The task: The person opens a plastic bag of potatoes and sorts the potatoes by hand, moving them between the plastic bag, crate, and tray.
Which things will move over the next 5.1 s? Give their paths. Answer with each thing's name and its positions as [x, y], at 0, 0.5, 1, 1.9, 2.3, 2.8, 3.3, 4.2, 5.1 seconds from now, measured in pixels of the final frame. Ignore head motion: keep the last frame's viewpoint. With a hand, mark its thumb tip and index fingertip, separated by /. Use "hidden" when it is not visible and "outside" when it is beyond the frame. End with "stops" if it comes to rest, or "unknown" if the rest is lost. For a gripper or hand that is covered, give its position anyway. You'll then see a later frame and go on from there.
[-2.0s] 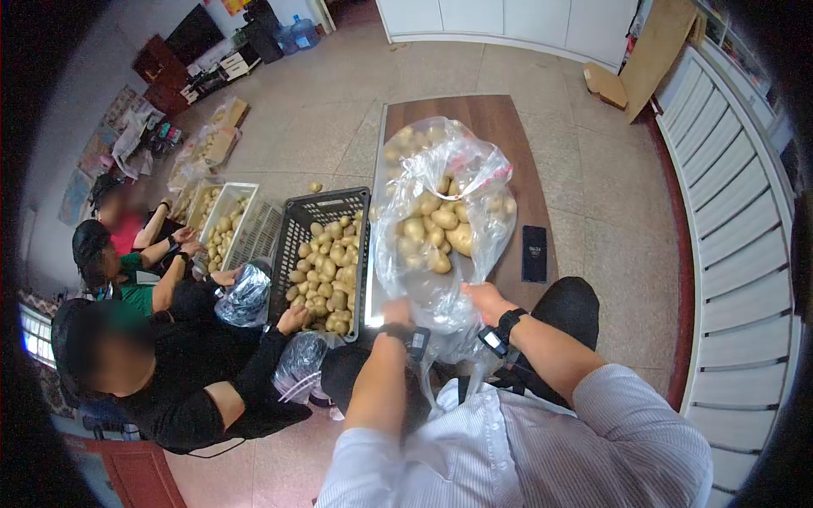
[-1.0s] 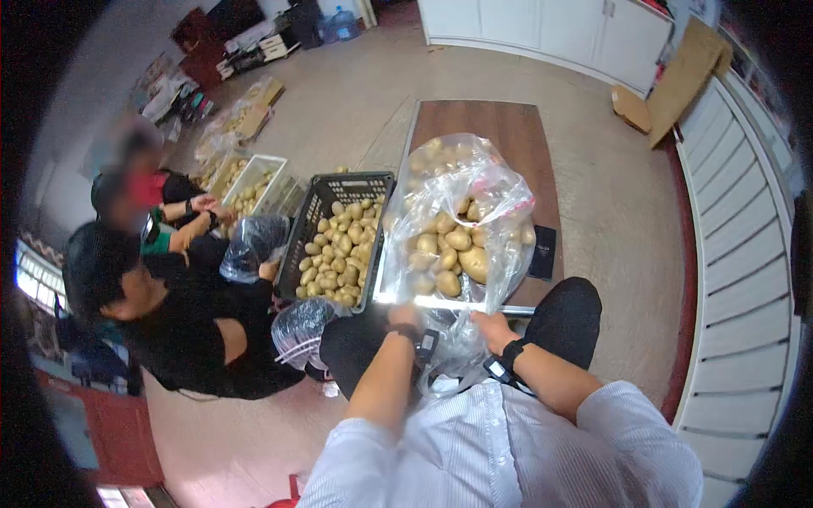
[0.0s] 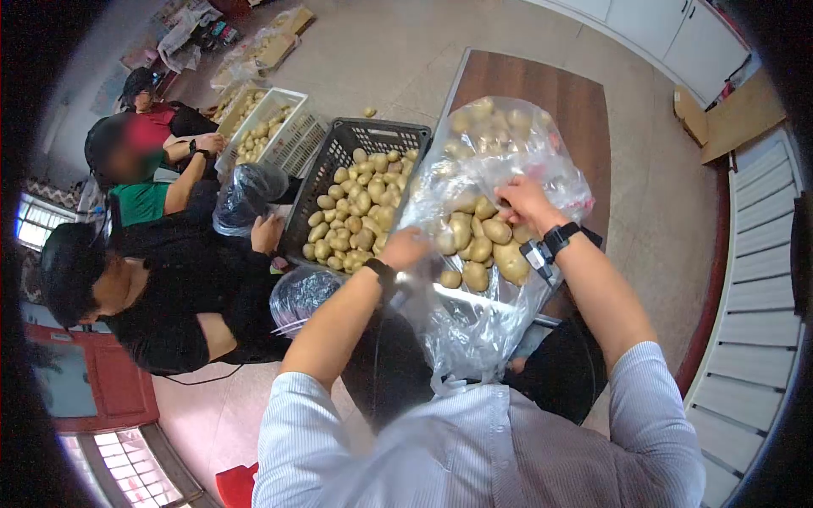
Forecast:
clear plastic bag of potatoes: [493, 231] [490, 214] [495, 221] [484, 251] [466, 259] stops
medium oval potato: [475, 276] [475, 276] [475, 276] [475, 276] [475, 276] [465, 276] [467, 290] [459, 255] hidden
left hand: [430, 241]/[422, 231] [401, 209]/[390, 199] [411, 202]/[408, 194] [411, 215]/[414, 211] [394, 214]/[401, 212] [381, 224]/[388, 224] [410, 219]/[415, 225] [446, 240]/[445, 243] [364, 224]/[352, 218]
right hand: [496, 186]/[501, 183] [475, 160]/[478, 166] [511, 146]/[519, 122] [556, 257]/[565, 251] [477, 301]/[474, 287] [474, 291]/[462, 280] [472, 298]/[462, 280] [451, 263]/[457, 241] [390, 315]/[396, 287]

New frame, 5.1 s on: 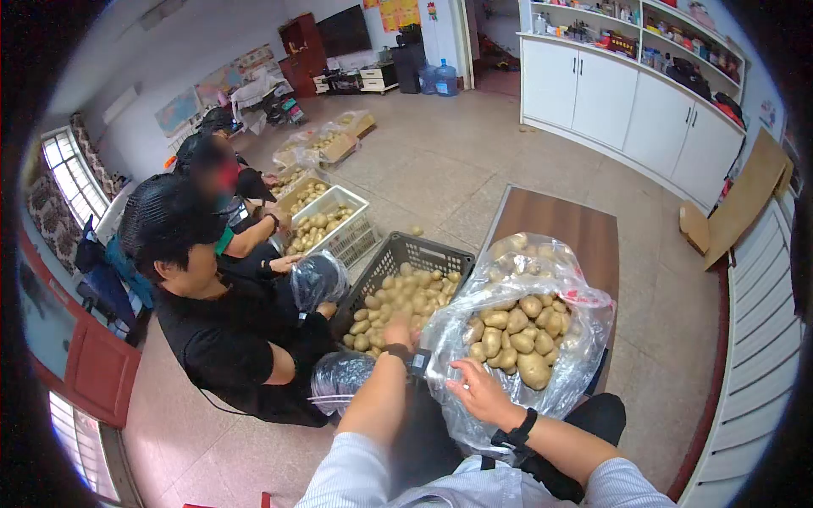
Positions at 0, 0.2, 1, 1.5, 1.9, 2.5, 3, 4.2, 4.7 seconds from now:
left hand: [419, 323]/[409, 317] [410, 309]/[403, 311] [531, 373]/[533, 364] [534, 374]/[538, 366] [549, 392]/[550, 384] [548, 399]/[551, 390] [561, 408]/[556, 405] [554, 375]/[559, 379] [493, 328]/[499, 335]
right hand: [450, 382]/[456, 362] [436, 382]/[440, 359] [358, 433]/[368, 434] [380, 431]/[378, 425] [384, 442]/[385, 438] [381, 455]/[379, 446] [504, 295]/[505, 288] [539, 291]/[542, 284] [519, 338]/[517, 338]

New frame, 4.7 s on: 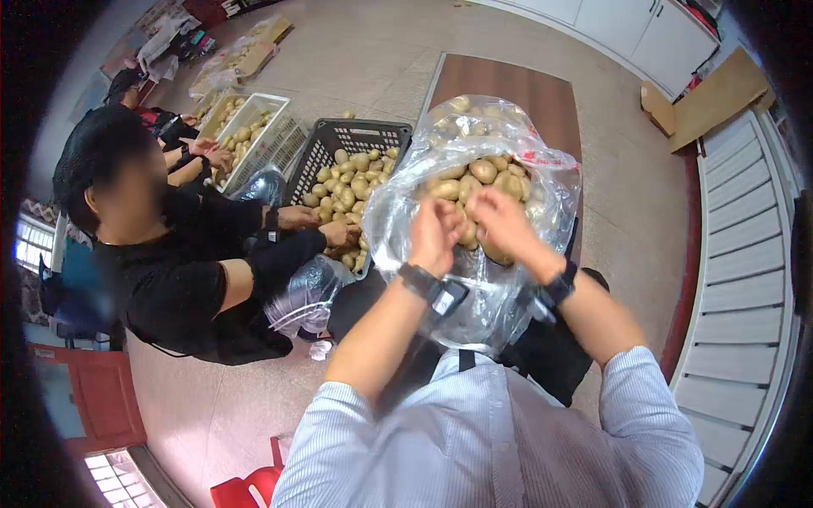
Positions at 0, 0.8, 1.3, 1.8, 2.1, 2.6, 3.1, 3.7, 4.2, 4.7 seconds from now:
small oblong potato: hidden hidden hidden [462, 230] [462, 230] [454, 235] [455, 229] [458, 234] [436, 242] [383, 212]
left hand: [437, 195]/[446, 202] [448, 184]/[446, 175] [425, 173]/[426, 171] [385, 182]/[389, 182] [390, 185]/[393, 186] [398, 193]/[401, 197] [415, 201]/[416, 205] [424, 215]/[423, 218] [449, 220]/[449, 225] [383, 203]/[385, 200]
right hand: [470, 202]/[469, 203] [429, 272]/[433, 272] [430, 288]/[427, 278] [465, 263]/[468, 240] [463, 247]/[458, 227] [463, 246]/[454, 227] [455, 237]/[453, 220] [461, 241]/[459, 224] [447, 228]/[438, 226] [464, 239]/[468, 219]

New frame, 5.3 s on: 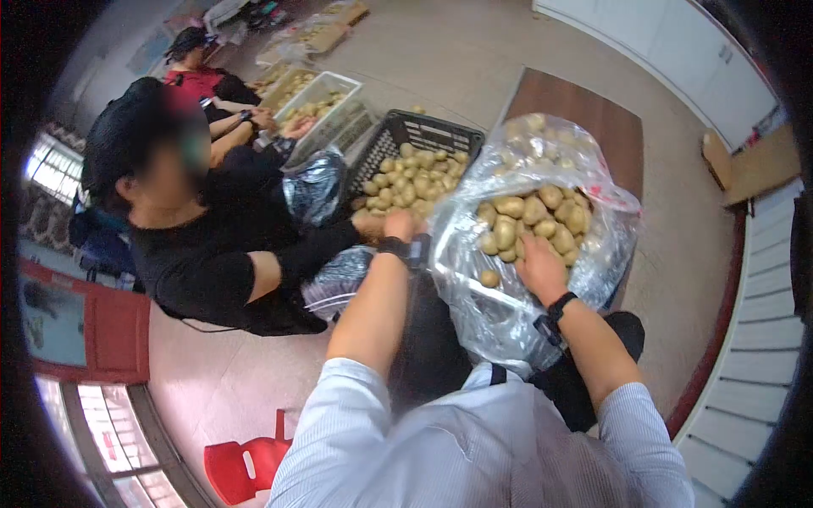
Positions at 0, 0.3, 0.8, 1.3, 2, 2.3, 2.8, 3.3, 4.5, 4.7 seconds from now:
yellow oval potato: [523, 246] [530, 253] [513, 273] [499, 251] [445, 209] [410, 212] hidden hidden hidden hidden
large long potato: [551, 259] [551, 259] [551, 259] [551, 259] [542, 258] [547, 261] [546, 264] [546, 266] [508, 237] [482, 199]
left hand: [423, 220]/[409, 221] [409, 216]/[403, 217] [433, 198]/[434, 198] [503, 234]/[503, 236] [438, 192]/[446, 196] [409, 203]/[409, 206] [409, 212]/[403, 215] [482, 220]/[481, 221] [491, 218]/[493, 218] [455, 188]/[463, 189]
right hand: [522, 257]/[526, 232] [529, 256]/[534, 239] [517, 268]/[512, 268] [506, 244]/[497, 256] [534, 268]/[547, 253] [541, 277]/[561, 253] [536, 273]/[557, 256] [551, 267]/[546, 262] [537, 239]/[518, 249] [530, 262]/[540, 246]

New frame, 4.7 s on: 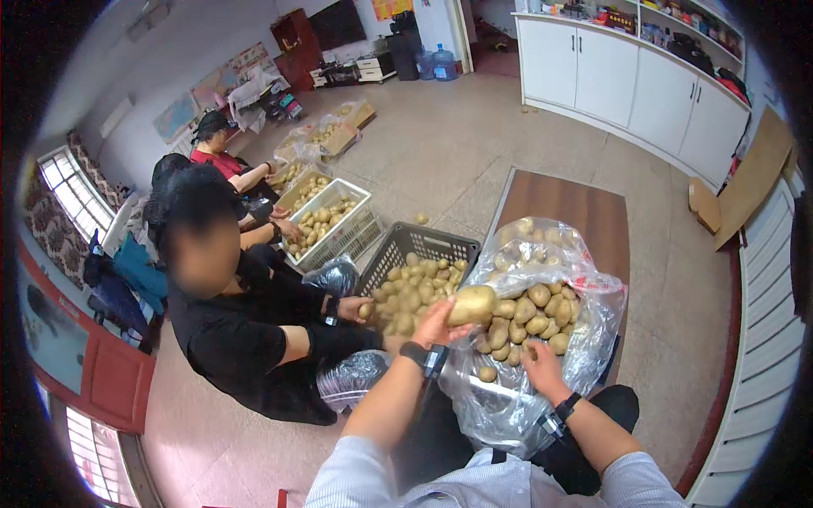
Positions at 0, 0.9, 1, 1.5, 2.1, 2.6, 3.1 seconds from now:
large long potato: [471, 306] [412, 306] [401, 306] stops
round brownish potato: hidden hidden hidden hidden [530, 342] [488, 343] [461, 329]
left hand: [451, 296]/[460, 296] [416, 314]/[407, 302] [411, 316]/[403, 307] [437, 296]/[439, 298] [469, 308]/[471, 311] [489, 354]/[491, 332] [461, 310]/[464, 317]
right hand: [522, 355]/[530, 340] [532, 363]/[535, 349] [532, 363]/[535, 350] [534, 363]/[532, 353] [524, 351]/[530, 334] [492, 335]/[488, 346] [503, 349]/[505, 336]

